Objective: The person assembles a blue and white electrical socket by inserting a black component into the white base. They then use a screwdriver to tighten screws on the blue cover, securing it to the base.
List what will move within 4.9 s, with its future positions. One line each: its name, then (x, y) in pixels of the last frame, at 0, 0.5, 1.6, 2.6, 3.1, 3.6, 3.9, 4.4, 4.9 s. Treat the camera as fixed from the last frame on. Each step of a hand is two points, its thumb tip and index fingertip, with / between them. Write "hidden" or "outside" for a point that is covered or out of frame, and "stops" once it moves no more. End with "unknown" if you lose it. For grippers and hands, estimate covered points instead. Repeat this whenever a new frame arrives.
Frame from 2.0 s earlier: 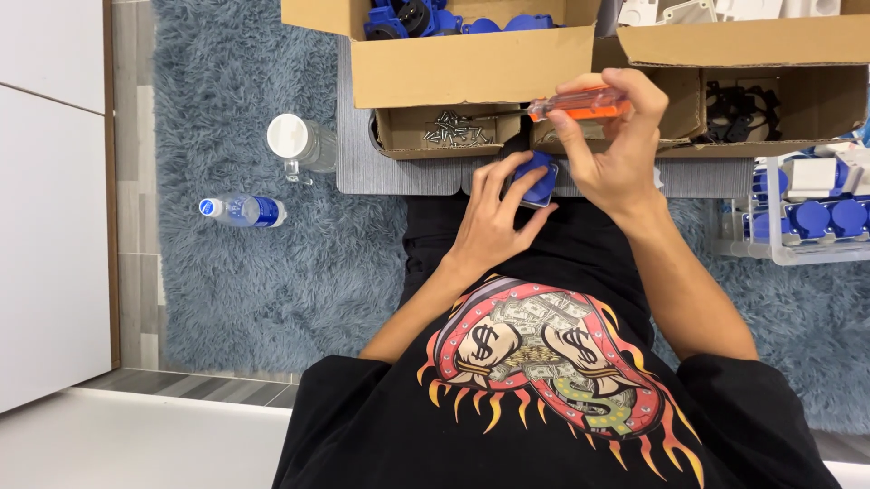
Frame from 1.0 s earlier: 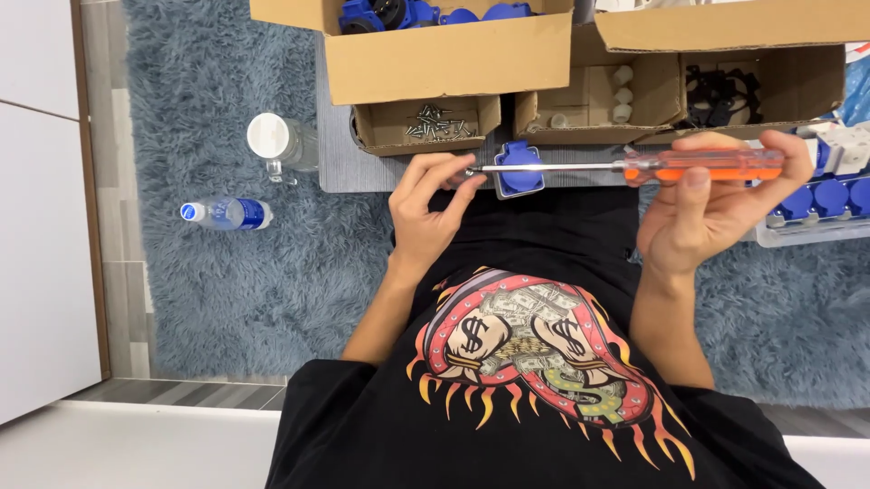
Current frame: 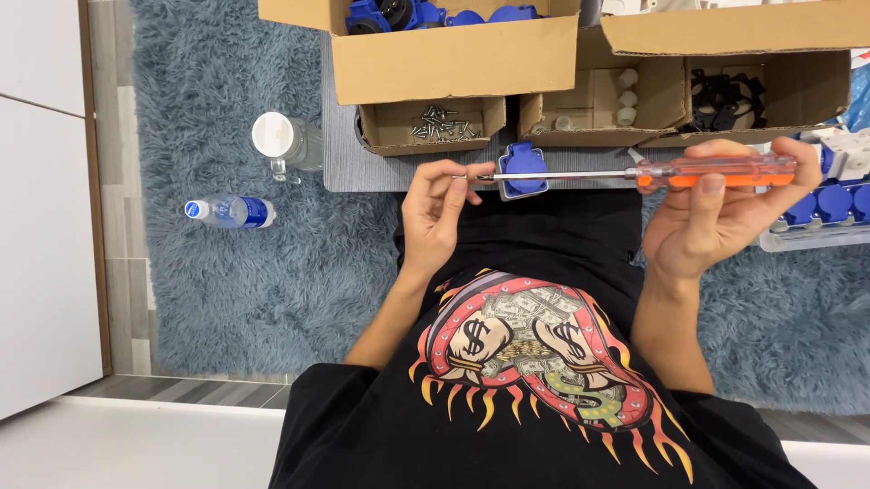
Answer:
orange-handled screwdriver: (652, 174) (651, 175) (665, 129) (646, 135) (626, 139) (638, 136) (632, 140) (631, 133) (618, 146)
small silver screw: (459, 177) (468, 178) (555, 180) (550, 183) stops
left hand: (462, 181)/(466, 176) (469, 184)/(468, 180) (529, 199)/(511, 145) stops
right hand: (720, 173)/(777, 154) (716, 173)/(773, 156) (680, 116)/(800, 46) (582, 143)/(710, 60) (629, 160)/(678, 69) (582, 131)/(677, 66) (649, 156)/(690, 62) (586, 142)/(662, 67) (621, 166)/(652, 84)

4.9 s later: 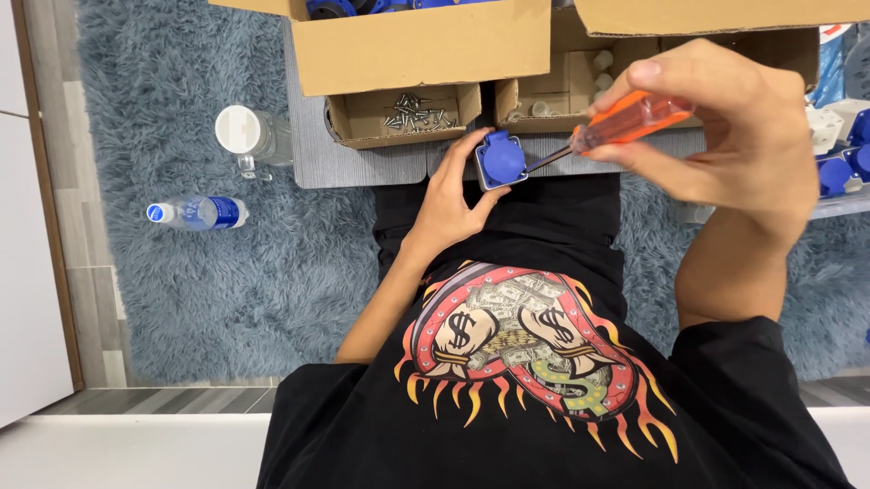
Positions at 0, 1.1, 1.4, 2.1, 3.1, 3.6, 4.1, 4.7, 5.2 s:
small silver screw: (526, 173) (524, 173) (526, 173) (525, 173) (525, 173) (526, 173) (527, 173) (537, 170) (570, 151)
right hand: (601, 153)/(632, 67) (568, 151)/(626, 77) (553, 128)/(632, 66) (605, 148)/(625, 60) (621, 152)/(631, 69) (554, 129)/(621, 73) (629, 149)/(610, 91) (544, 137)/(598, 89) (582, 165)/(603, 103)

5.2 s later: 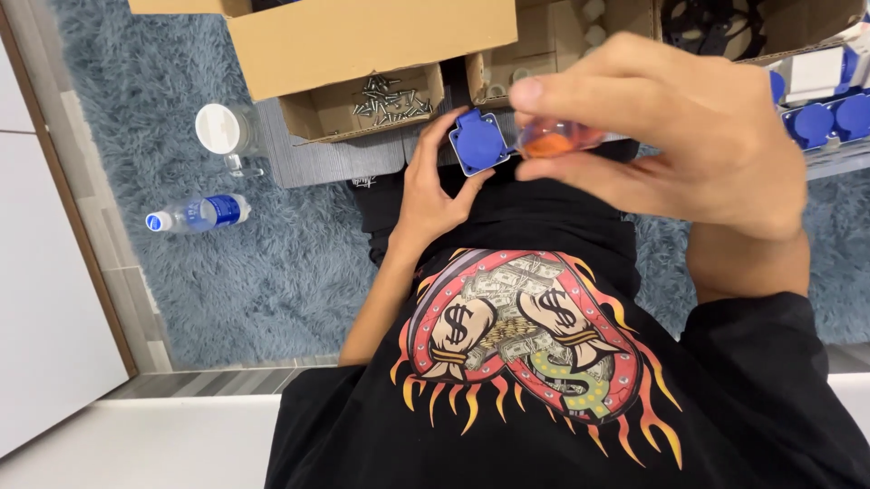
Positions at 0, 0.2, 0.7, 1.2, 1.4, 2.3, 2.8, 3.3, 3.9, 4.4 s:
orange-handled screwdriver: (541, 140) (542, 132) (557, 119) (696, 158) (552, 79) (469, 87) (593, 144) (611, 202) (615, 202) (616, 191)
small silver screw: (506, 155) (501, 148) (489, 132) (500, 138) (501, 129) hidden hidden hidden hidden hidden
small silver screw: hidden hidden hidden hidden hidden hidden (390, 107) (417, 201) (431, 226) (432, 214)
left hand: (490, 166)/(461, 113) (489, 163)/(456, 111) (487, 164)/(450, 115) (484, 170)/(444, 118) (499, 165)/(438, 123) (483, 158)/(435, 126) (412, 183)/(385, 157) (418, 194)/(415, 184) (426, 216)/(432, 213) (430, 216)/(429, 209)
right hand: (527, 167)/(533, 99) (480, 139)/(510, 73) (520, 139)/(543, 63) (833, 180)/(737, 141) (597, 97)/(598, 57) (468, 109)/(515, 79) (650, 169)/(721, 152) (685, 213)/(737, 186) (694, 200)/(727, 175) (699, 185)/(729, 166)

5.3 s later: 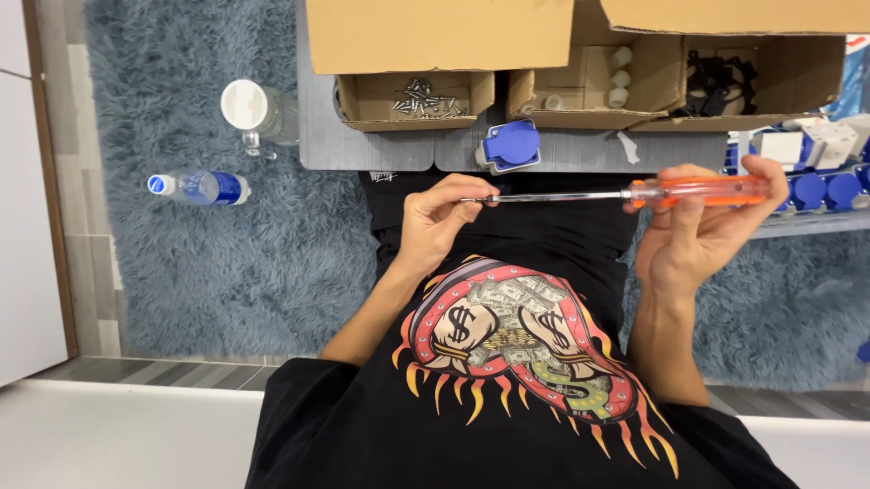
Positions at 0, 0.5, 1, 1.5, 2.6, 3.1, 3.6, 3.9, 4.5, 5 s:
orange-handled screwdriver: (639, 194) (716, 150) (680, 102) (646, 99) (643, 110) (638, 106) (638, 103) (645, 104) (633, 106) (637, 112)
small silver screw: (483, 201) (545, 188) (553, 152) stops
left hand: (479, 204)/(489, 196) (506, 182)/(503, 148) (508, 171)/(495, 136) stops
right hand: (697, 186)/(745, 170) (755, 121)/outside (701, 79)/(835, 8) (635, 100)/(748, 17) (581, 125)/(675, 48) (654, 127)/(701, 16) (593, 106)/(666, 33) (576, 131)/(683, 34) (597, 131)/(656, 37) (569, 152)/(690, 28)

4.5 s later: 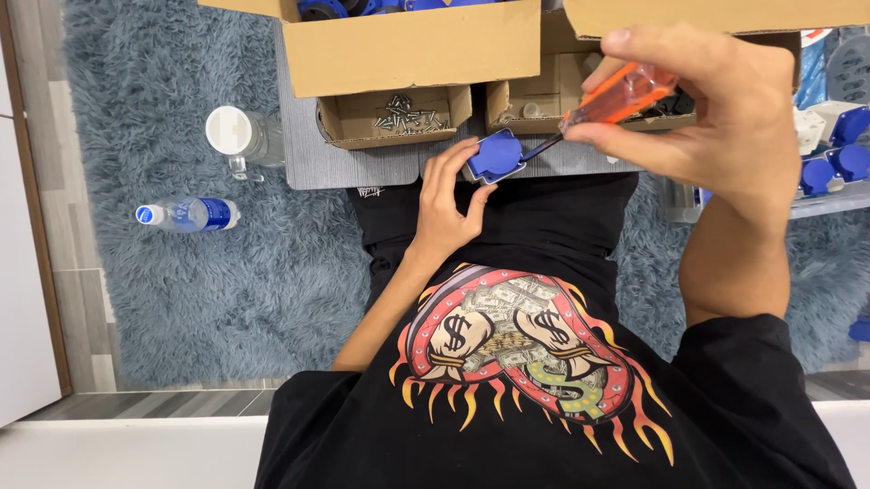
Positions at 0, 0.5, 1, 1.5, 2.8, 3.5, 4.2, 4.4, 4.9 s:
orange-handled screwdriver: (595, 110) (601, 115) (594, 121) (594, 118) (588, 115) (594, 121) (584, 125) (585, 124) (594, 124)
right hand: (565, 136)/(609, 45) (541, 157)/(641, 34) (581, 143)/(598, 72) (518, 149)/(604, 55) (566, 111)/(599, 51) (544, 127)/(596, 82) (577, 138)/(591, 64) (542, 133)/(580, 74) (535, 144)/(625, 57)

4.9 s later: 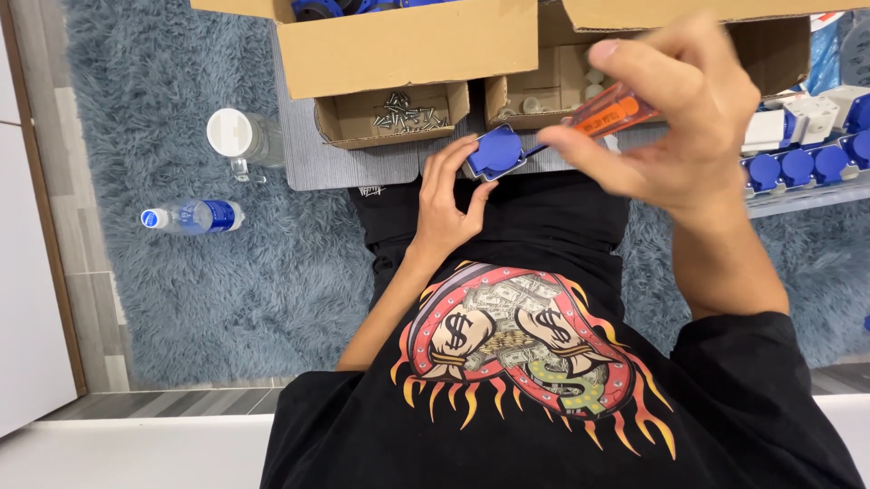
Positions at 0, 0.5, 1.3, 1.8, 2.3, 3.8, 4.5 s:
orange-handled screwdriver: (590, 120) (589, 119) (593, 97) (495, 94) (502, 92) (628, 155) (627, 144)
small silver screw: hidden hidden hidden hidden hidden (434, 162) (452, 172)
left hand: (491, 179)/(474, 146) (491, 179)/(474, 145) (492, 181)/(470, 148) (501, 178)/(473, 139) (517, 188)/(466, 147) (433, 168)/(435, 159) (444, 178)/(446, 170)
right hand: (531, 141)/(620, 49) (553, 126)/(588, 65) (621, 95)/(732, 19) (510, 103)/(553, 68) (513, 103)/(556, 70) (691, 162)/(750, 129) (694, 132)/(736, 108)

